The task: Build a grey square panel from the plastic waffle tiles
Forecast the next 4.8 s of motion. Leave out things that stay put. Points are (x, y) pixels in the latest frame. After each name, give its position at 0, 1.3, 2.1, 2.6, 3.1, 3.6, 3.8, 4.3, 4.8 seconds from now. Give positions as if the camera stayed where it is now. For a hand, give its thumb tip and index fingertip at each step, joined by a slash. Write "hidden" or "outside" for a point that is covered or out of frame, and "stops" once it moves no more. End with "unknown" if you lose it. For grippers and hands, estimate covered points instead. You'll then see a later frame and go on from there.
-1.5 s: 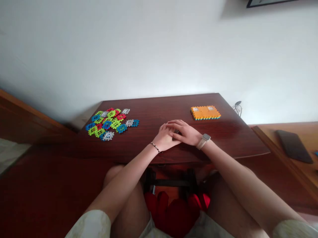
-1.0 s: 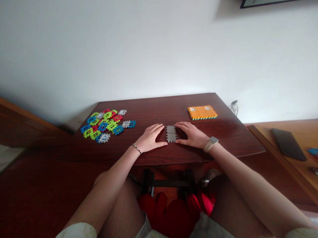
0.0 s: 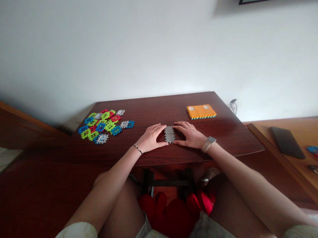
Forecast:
left hand: (168, 143)/(168, 127) (167, 142)/(170, 133) (168, 142)/(172, 134) (168, 142)/(173, 133) (169, 142)/(172, 133) (149, 130)/(149, 122) (135, 125)/(133, 119) (128, 126)/(123, 121) (128, 126)/(123, 119)

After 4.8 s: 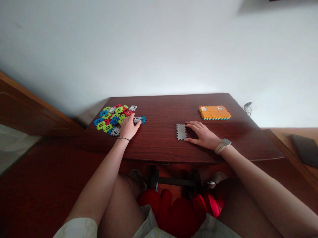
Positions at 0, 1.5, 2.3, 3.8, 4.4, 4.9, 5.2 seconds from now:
grey window-pattern waffle tile: (137, 120) (149, 116) (152, 118) (158, 120) (156, 120) stops
left hand: (140, 122)/(136, 115) (145, 113)/(145, 115) (153, 120)/(151, 117) (156, 119)/(156, 119) (154, 122)/(155, 119) (158, 123)/(155, 120) (158, 127)/(158, 119)

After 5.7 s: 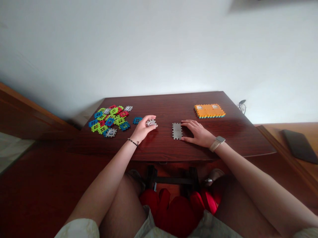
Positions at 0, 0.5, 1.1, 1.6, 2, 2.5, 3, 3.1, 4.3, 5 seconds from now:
grey window-pattern waffle tile: (152, 123) (155, 128) (160, 130) (162, 131) (164, 133) (167, 134) stops
left hand: (157, 126)/(155, 118) (159, 126)/(160, 122) (165, 136)/(168, 124) (165, 136)/(169, 128) (169, 139)/(172, 131) (171, 140)/(172, 131) (172, 139)/(173, 132) (172, 139)/(173, 132) (169, 139)/(172, 136) (169, 139)/(173, 136)

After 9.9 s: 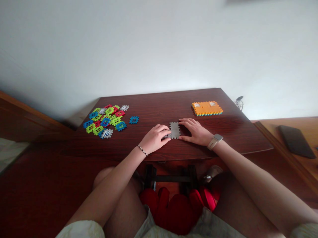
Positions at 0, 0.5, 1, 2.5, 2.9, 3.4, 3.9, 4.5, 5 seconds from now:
left hand: (170, 138)/(173, 135) (170, 138)/(174, 133) (171, 137)/(172, 133) (171, 142)/(171, 142) (170, 143)/(171, 141) (169, 141)/(171, 140) (147, 130)/(147, 123) (112, 132)/(105, 129) (111, 133)/(105, 128)

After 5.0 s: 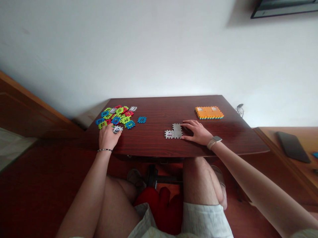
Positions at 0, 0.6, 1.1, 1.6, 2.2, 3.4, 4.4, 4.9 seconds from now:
grey window-pattern waffle tile: (117, 129) (127, 126) (141, 124) (147, 126) (154, 127) (169, 120) (172, 123) (172, 124)
left hand: (121, 131)/(115, 125) (128, 125)/(124, 124) (140, 123)/(138, 120) (146, 121)/(146, 120) (155, 127)/(155, 123) (166, 121)/(167, 118) (170, 125)/(170, 121) (171, 126)/(170, 122)

